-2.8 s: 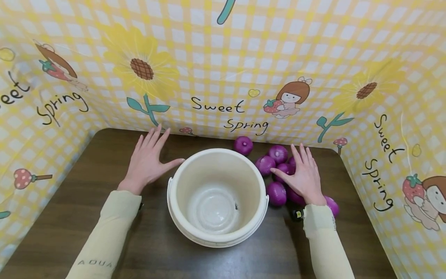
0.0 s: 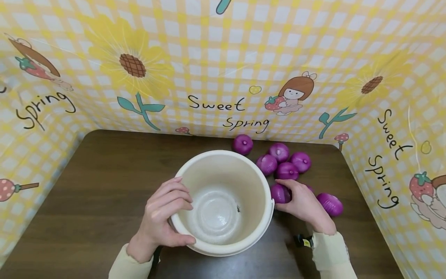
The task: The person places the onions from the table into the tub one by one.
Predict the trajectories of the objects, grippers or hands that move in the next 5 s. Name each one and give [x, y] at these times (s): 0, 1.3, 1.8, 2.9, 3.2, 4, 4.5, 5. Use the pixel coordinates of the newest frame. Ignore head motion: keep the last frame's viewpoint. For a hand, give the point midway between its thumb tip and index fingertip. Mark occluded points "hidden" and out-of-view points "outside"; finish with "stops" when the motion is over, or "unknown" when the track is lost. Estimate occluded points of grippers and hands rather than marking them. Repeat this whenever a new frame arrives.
purple onion: [281, 194] [278, 183] [278, 174] [283, 162] [283, 162] [284, 160] [280, 160] [272, 161]
left hand: [187, 222] [180, 214] [180, 216] [180, 214] [180, 215] [181, 208] stops
right hand: [266, 191] [266, 180] [267, 172] [276, 160] [277, 159] [277, 159] [274, 159] [266, 161]

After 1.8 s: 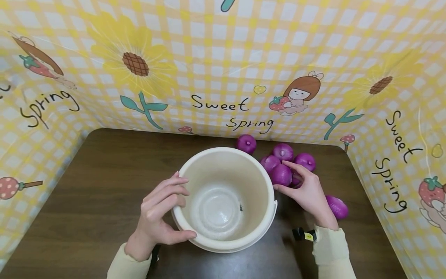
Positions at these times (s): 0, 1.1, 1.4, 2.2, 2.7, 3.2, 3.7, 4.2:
purple onion: [282, 176] [287, 164] [288, 164] [288, 162] [284, 162] [276, 164] [258, 166] [248, 168]
left hand: [182, 218] [182, 216] [182, 217] [183, 209] stops
right hand: [271, 173] [281, 161] [282, 161] [281, 160] [278, 161] [270, 163] [252, 166] [243, 168]

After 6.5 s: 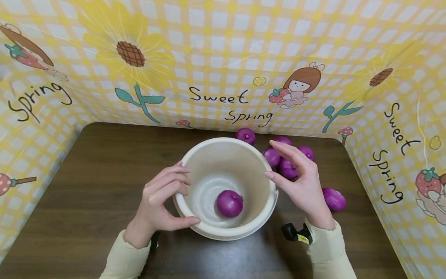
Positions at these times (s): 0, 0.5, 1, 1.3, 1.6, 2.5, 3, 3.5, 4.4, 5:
right hand: [261, 159] [279, 157] [294, 155] [297, 156] [298, 158] [290, 173] [293, 178] [295, 180] stops

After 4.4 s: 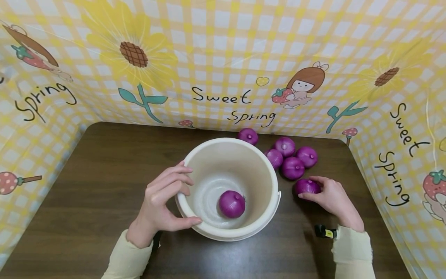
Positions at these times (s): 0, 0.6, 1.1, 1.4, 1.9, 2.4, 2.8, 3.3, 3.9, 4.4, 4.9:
purple onion: [307, 189] [308, 187] [310, 185] [310, 184] [311, 182] [311, 178] [310, 174] [308, 170] [305, 161] [305, 157] [298, 152]
right hand: [295, 185] [297, 183] [298, 181] [298, 180] [299, 178] [299, 175] [299, 171] [298, 167] [297, 161] [298, 156] [293, 153]

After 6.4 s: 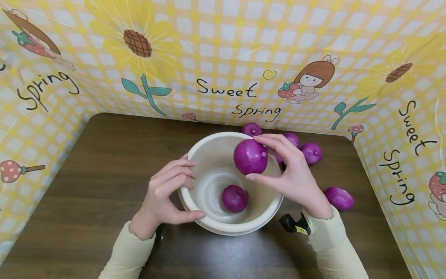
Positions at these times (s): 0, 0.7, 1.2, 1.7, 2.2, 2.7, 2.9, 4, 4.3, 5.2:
purple onion: [250, 157] [212, 183] stops
right hand: [244, 158] [236, 158] [244, 157] [259, 153] [285, 148] [320, 145] [330, 144] [342, 158] [341, 166] [332, 184]

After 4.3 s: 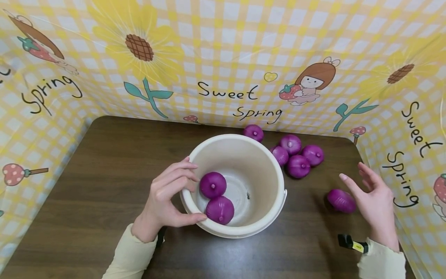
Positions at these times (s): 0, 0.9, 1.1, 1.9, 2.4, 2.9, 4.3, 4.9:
purple onion: [341, 201] [341, 201] [341, 201] [343, 201] [342, 200] [343, 199] [338, 190] [329, 185]
right hand: [343, 168] [334, 187] [333, 189] [333, 192] [332, 193] [333, 193] [326, 184] [317, 179]

